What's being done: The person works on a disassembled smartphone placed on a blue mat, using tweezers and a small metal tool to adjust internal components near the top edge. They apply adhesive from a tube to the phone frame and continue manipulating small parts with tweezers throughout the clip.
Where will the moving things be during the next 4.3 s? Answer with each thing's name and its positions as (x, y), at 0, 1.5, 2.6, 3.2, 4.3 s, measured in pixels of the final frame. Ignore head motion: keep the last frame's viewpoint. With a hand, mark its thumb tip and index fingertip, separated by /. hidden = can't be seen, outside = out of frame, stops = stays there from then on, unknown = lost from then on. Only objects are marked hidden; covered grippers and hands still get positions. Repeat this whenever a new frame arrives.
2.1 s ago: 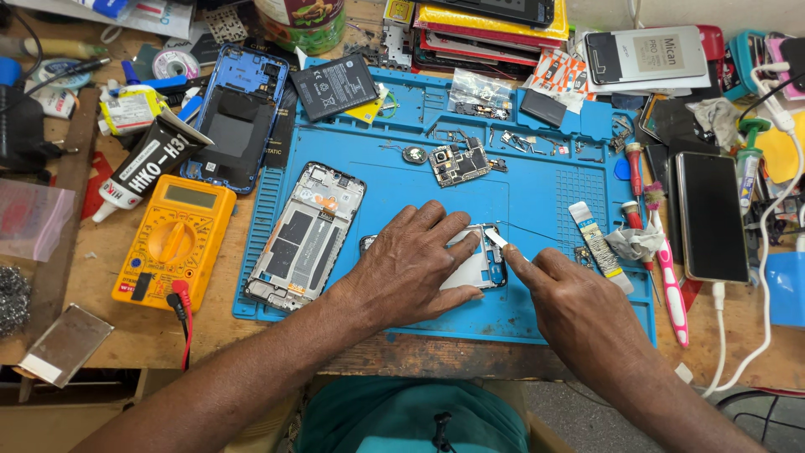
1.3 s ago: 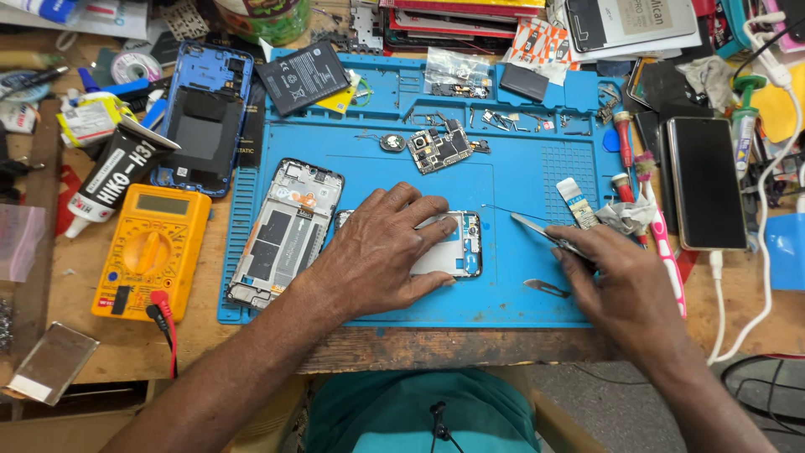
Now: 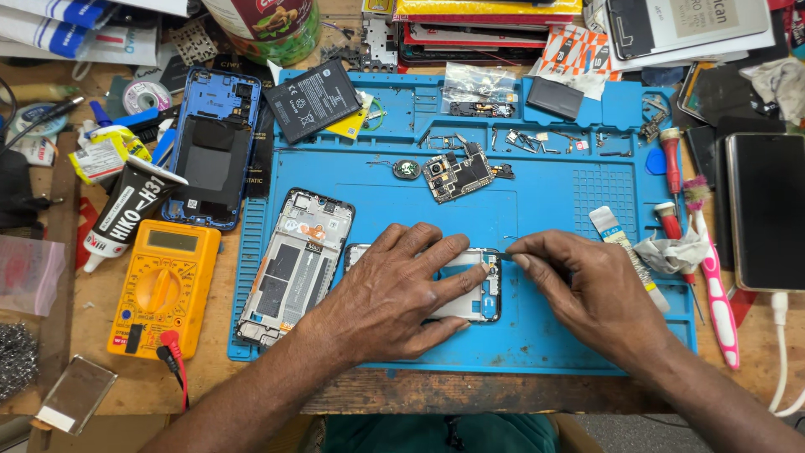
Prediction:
small metal scalpel blade: (504, 255) (495, 253) (495, 251) (491, 252) (505, 378)
silver phone frame with blue film patches: (425, 282) (421, 279) (421, 279) (421, 281) (422, 301)
left hand: (462, 330)/(479, 273) (461, 327)/(477, 269) (460, 325)/(477, 269) (461, 329)/(477, 270) (493, 402)/(492, 387)
right hand: (520, 263)/(515, 248) (520, 269)/(508, 255) (513, 266)/(502, 249) (511, 264)/(501, 249) (523, 398)/(519, 382)

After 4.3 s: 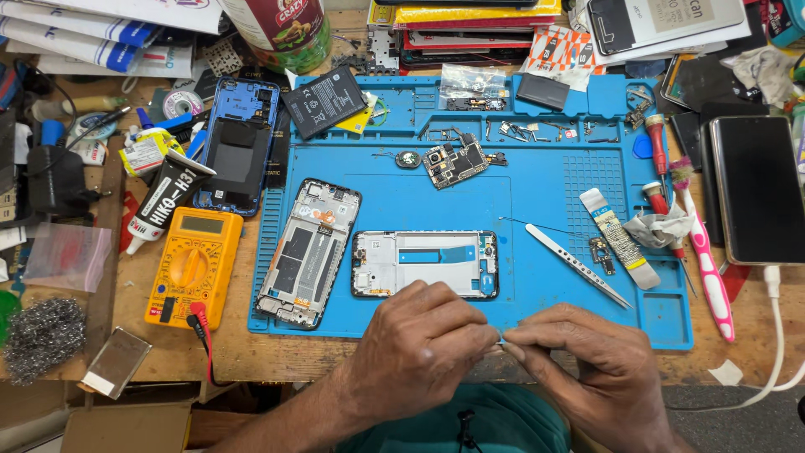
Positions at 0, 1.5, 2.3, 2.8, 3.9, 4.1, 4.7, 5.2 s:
small metal scalpel blade: (502, 337) (497, 228) stops
left hand: (489, 353)/(488, 339) (468, 298)/(479, 242) (474, 299)/(480, 244) stops
right hand: (519, 355)/(514, 338) (506, 235)/(506, 219) (506, 238)/(505, 223) stops

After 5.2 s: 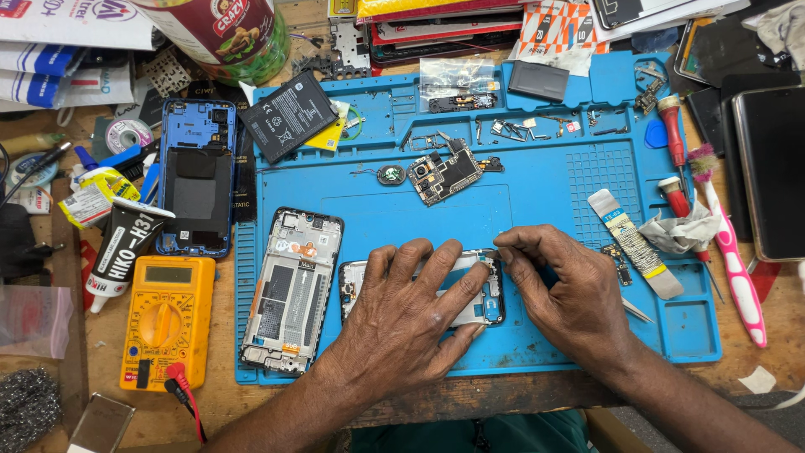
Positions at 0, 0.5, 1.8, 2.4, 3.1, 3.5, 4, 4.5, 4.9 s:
small metal scalpel blade: (496, 252) (495, 253) (493, 266) (487, 267) (479, 263) (481, 262) (484, 265) stops
silver phone frame with blue film patches: (423, 292) (424, 293) (417, 291) (414, 292) (409, 291) (406, 291) (412, 293) stops
left hand: (477, 333)/(480, 273) (477, 332)/(480, 272) (464, 341)/(464, 268) (459, 336)/(458, 271) (456, 337)/(452, 272) (452, 336)/(457, 274) (459, 338)/(474, 274) (463, 334)/(474, 272) (464, 333)/(475, 271)
right hand: (505, 260)/(505, 245) (505, 260)/(504, 245) (524, 288)/(506, 267) (522, 287)/(499, 267) (523, 284)/(486, 261) (508, 281)/(487, 261) (514, 286)/(495, 265) stops

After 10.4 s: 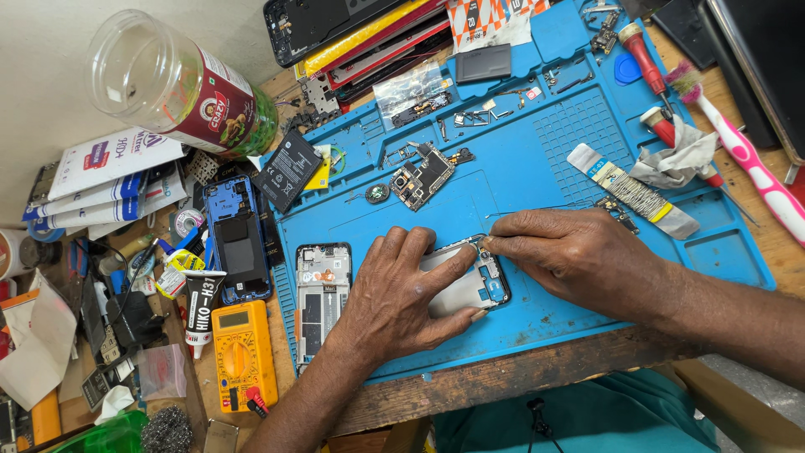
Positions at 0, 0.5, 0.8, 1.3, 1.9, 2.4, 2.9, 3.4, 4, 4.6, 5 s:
right hand: (513, 263)/(486, 244) (512, 265)/(487, 247) (515, 261)/(490, 243) (516, 262)/(490, 247) (510, 256)/(490, 241) (510, 264)/(490, 247) (511, 266)/(489, 248) (511, 265)/(491, 246) (495, 248)/(487, 233) (495, 244)/(480, 229) (496, 243)/(483, 227)

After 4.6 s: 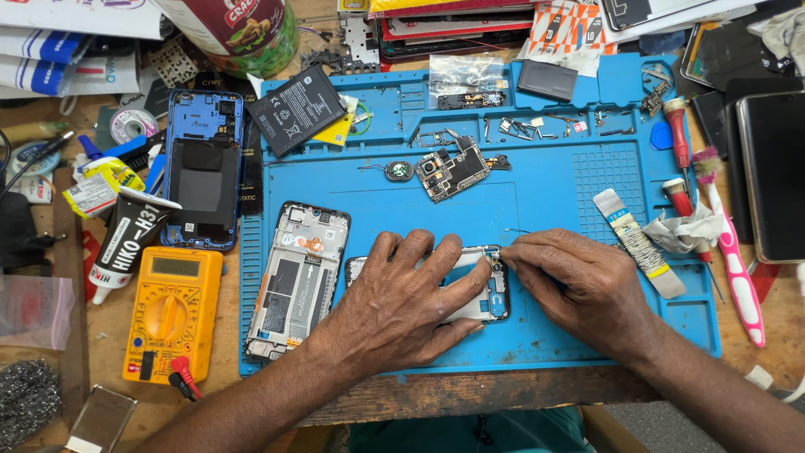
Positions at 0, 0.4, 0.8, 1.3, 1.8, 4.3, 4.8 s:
black HIKO-H31 adhesive tube: (128, 240) (128, 240) (128, 240) (128, 240) (128, 240) (158, 265) (464, 452)
small metal scalpel blade: (498, 253) (499, 255) (500, 254) (504, 248) (498, 245) (562, 290) (562, 290)
left hand: (476, 337)/(485, 272) (476, 334)/(483, 270) (477, 333)/(483, 269) (480, 336)/(475, 267) (480, 334)/(470, 259) (145, 296)/(111, 267) outside/(425, 427)

